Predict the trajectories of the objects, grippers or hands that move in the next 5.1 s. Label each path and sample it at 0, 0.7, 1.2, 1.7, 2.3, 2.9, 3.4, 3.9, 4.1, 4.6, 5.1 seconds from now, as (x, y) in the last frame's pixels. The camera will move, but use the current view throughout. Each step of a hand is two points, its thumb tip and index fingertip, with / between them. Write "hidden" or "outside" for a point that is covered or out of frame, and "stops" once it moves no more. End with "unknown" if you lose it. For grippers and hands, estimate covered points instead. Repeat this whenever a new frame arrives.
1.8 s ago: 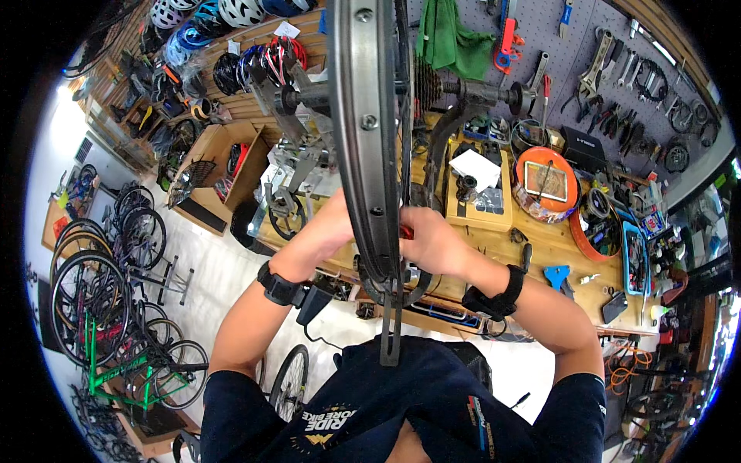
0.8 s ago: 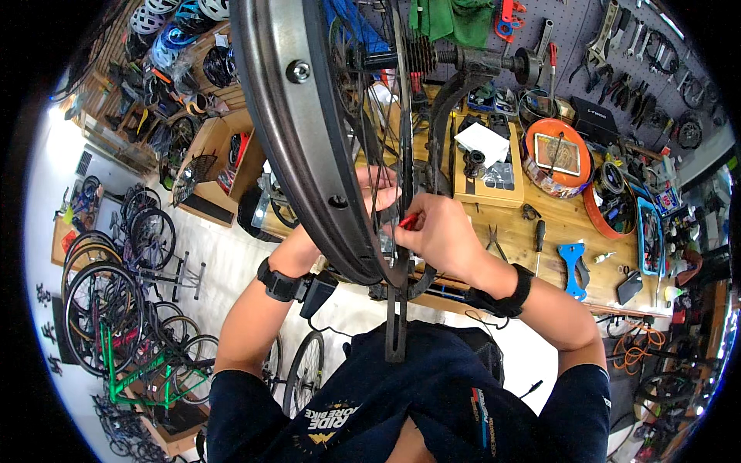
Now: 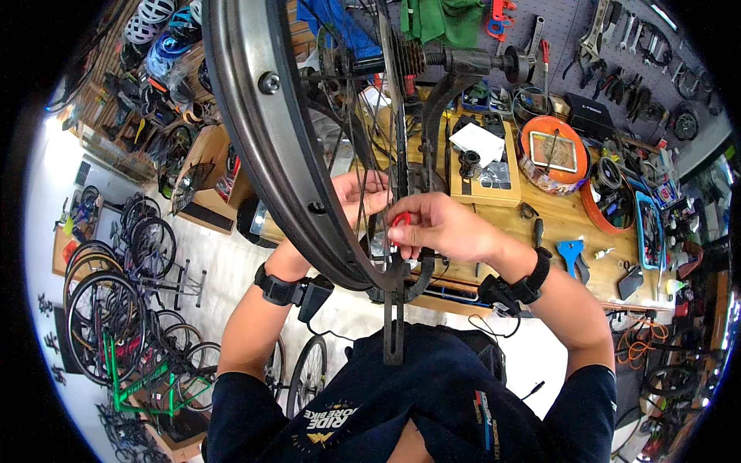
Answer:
black spoked bicycle wheel: (345, 81) (346, 95) (386, 73) (393, 66) (393, 64) (396, 64) (396, 80) (349, 88) stops
red spoke wrench: (401, 222) (392, 227) (386, 231) (400, 228) (395, 226) (392, 233) (391, 231) (390, 229) stops
left hand: (384, 194)/(388, 183) (379, 202)/(382, 188) (396, 196)/(395, 196) (400, 185)/(398, 188) (395, 184)/(396, 191) (392, 183)/(396, 186) (388, 188)/(394, 184) (381, 187)/(390, 187) (383, 183)/(389, 184) stops
right hand: (389, 232)/(388, 232) (378, 240)/(377, 243) (373, 259)/(378, 232) (386, 232)/(400, 212) (378, 245)/(392, 232) (393, 235)/(383, 236) (377, 240)/(378, 221) (370, 237)/(388, 227) (371, 252)/(374, 248) (370, 230)/(386, 216) (364, 240)/(399, 238)

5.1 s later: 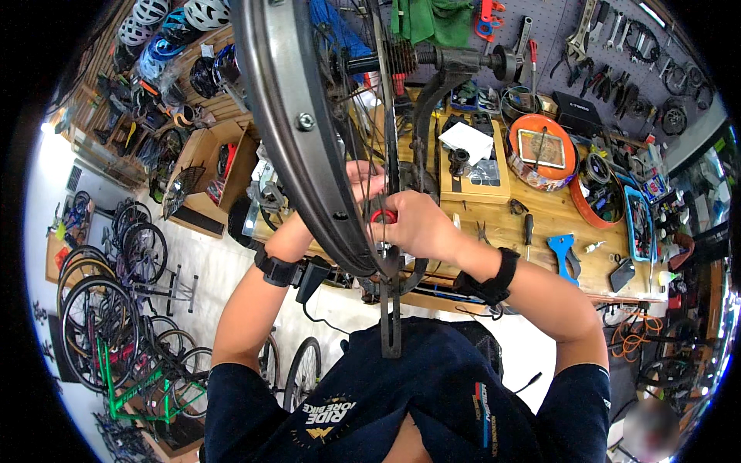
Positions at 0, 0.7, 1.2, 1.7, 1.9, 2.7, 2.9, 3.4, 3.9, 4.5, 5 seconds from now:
red spoke wrench: (383, 219) (399, 216) (401, 224) (392, 221) (386, 223) (382, 223) (393, 224) (382, 236) (383, 226) stops
left hand: (382, 178)/(385, 175) (384, 183)/(385, 172) (385, 184)/(385, 171) (386, 185)/(386, 169) (386, 183)/(386, 168) (386, 187)/(388, 169) (387, 187)/(389, 168) (385, 187)/(389, 170) (333, 141)/(360, 150) (373, 147)/(383, 148) (369, 154)/(381, 142)
right hand: (361, 232)/(395, 231) (385, 222)/(402, 228) (391, 223)/(391, 231) (385, 219)/(382, 228) (394, 213)/(375, 222) (386, 222)/(366, 223) (386, 232)/(373, 228) (375, 224)/(369, 232) (360, 230)/(365, 230) (400, 217)/(358, 216) (393, 228)/(366, 229)

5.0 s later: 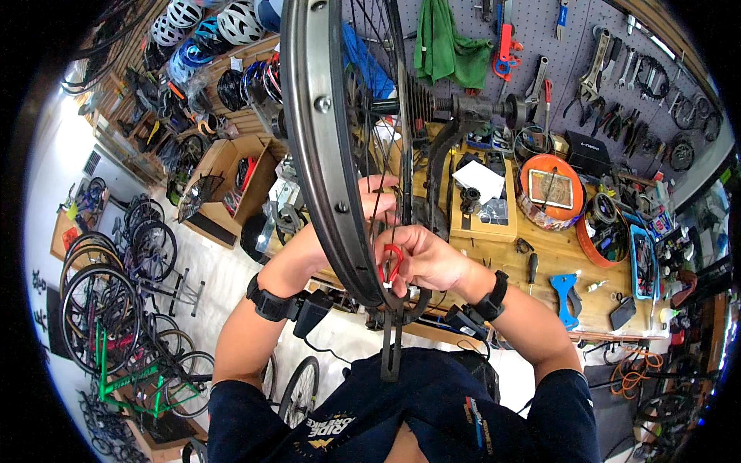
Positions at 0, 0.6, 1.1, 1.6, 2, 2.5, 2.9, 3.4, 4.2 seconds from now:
black spoked bicycle wheel: (357, 118) (360, 120) (362, 121) (388, 141) (403, 133) (402, 124) (396, 110) (388, 110) (388, 110)
red spoke wrench: (390, 262) (393, 255) (396, 261) (397, 258) (398, 256) (402, 259) (406, 261) (412, 251) (412, 257)
left hand: (384, 196)/(395, 182) (395, 215)/(394, 192) (392, 204)/(397, 191) (403, 209)/(404, 191) (408, 209)/(406, 203) (412, 217)/(406, 199) (423, 210)/(414, 201) (425, 215)/(406, 198) (424, 219)/(407, 202)
right hand: (400, 264)/(376, 262) (376, 264)/(376, 260) (409, 255)/(378, 256) (377, 257)/(380, 253) (399, 254)/(391, 255) (388, 261)/(392, 261) (407, 260)/(395, 252) (391, 254)/(395, 243) (414, 256)/(415, 251)

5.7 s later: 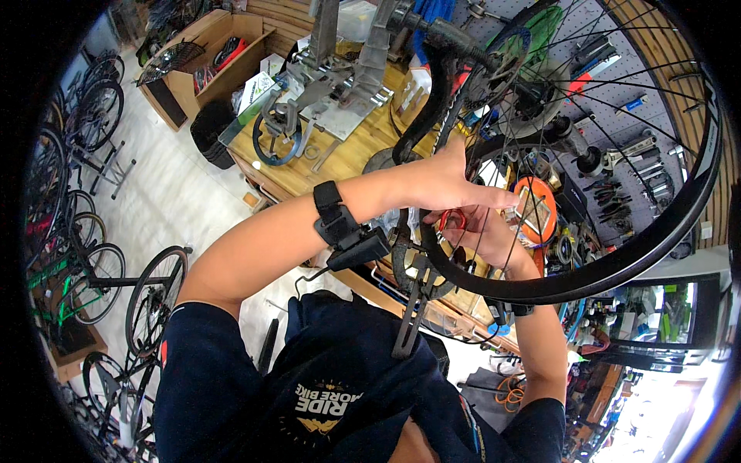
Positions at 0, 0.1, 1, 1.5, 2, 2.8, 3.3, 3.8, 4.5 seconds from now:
left hand: (504, 203)/(476, 144) (513, 206)/(482, 173) (534, 202)/(491, 177) (535, 198)/(499, 177) (478, 198)/(463, 183) (483, 200)/(464, 190) (486, 200)/(467, 194) (490, 201)/(472, 197) (486, 199)/(466, 200)
right hand: (443, 231)/(437, 214) (444, 232)/(434, 218) (461, 237)/(438, 219) (437, 230)/(446, 221) (443, 234)/(447, 232) (456, 221)/(454, 217) (448, 228)/(441, 218) (433, 217)/(439, 197) (435, 228)/(435, 205)

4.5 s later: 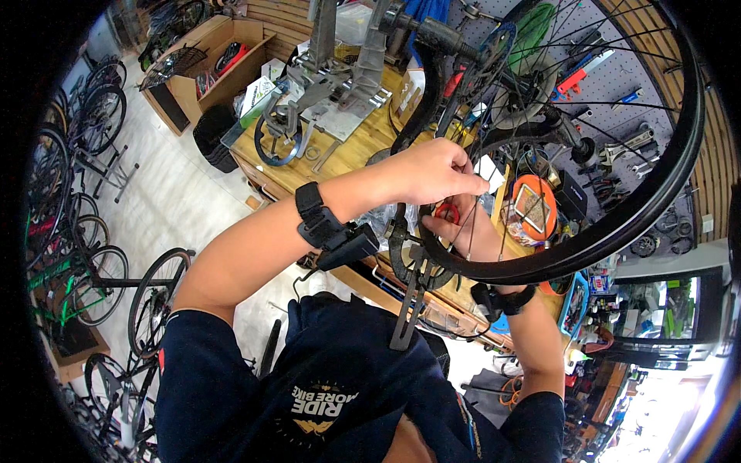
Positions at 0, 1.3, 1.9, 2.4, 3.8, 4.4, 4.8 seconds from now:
black spoked bicycle wheel: (519, 83) (517, 83) (517, 83) (521, 87) (538, 102) (569, 118) (558, 113)
red spoke wrench: (446, 214) (454, 218) (450, 221) (459, 219) (454, 214) (446, 205) (464, 224)
left hand: (481, 189)/(462, 192) (473, 190)/(458, 186) (474, 189)/(458, 187) (480, 189)/(459, 190) (481, 171)/(471, 141) (543, 195)/(549, 145) (510, 203)/(517, 167)
right hand: (432, 220)/(432, 198) (452, 226)/(449, 206) (455, 236)/(438, 212) (440, 217)/(450, 209) (435, 217)/(442, 208) (459, 202)/(462, 197) (496, 188)/(495, 198)

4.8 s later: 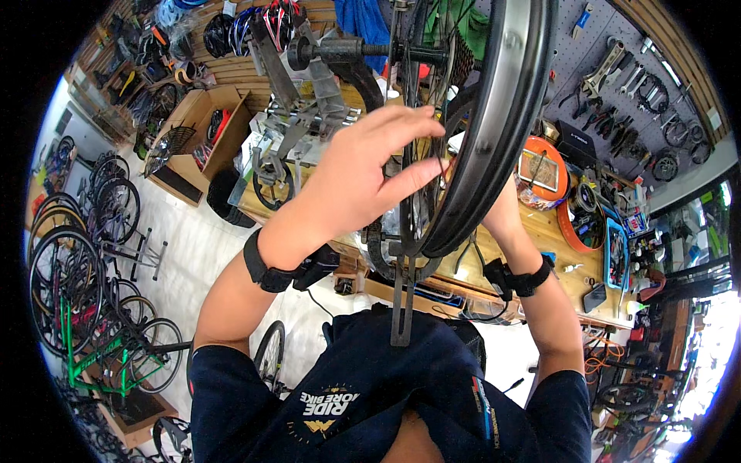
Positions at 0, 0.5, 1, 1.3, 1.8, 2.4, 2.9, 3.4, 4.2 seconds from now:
black spoked bicycle wheel: (446, 64) (443, 64) (443, 67) (441, 69) (442, 63) (438, 67) (430, 70) (420, 62) (406, 60)
red spoke wrench: (442, 208) (470, 223) (496, 237) (496, 239) (492, 246) (488, 249) (487, 254) (486, 244) (484, 227)
left hand: (436, 172)/(433, 135) (401, 189)/(415, 165) (371, 163)/(428, 152) (382, 180)/(420, 132) (394, 172)/(399, 166) (394, 212)/(419, 216) (408, 229)/(449, 151) (394, 194)/(419, 184) (448, 124)/(438, 146)
right hand: (458, 162)/(463, 173) (476, 207)/(482, 216) (498, 232)/(503, 241) (498, 234)/(503, 243) (495, 242)/(501, 250) (490, 244)/(496, 251) (489, 246)/(495, 252) (494, 241)/(495, 239) (479, 221)/(482, 215)

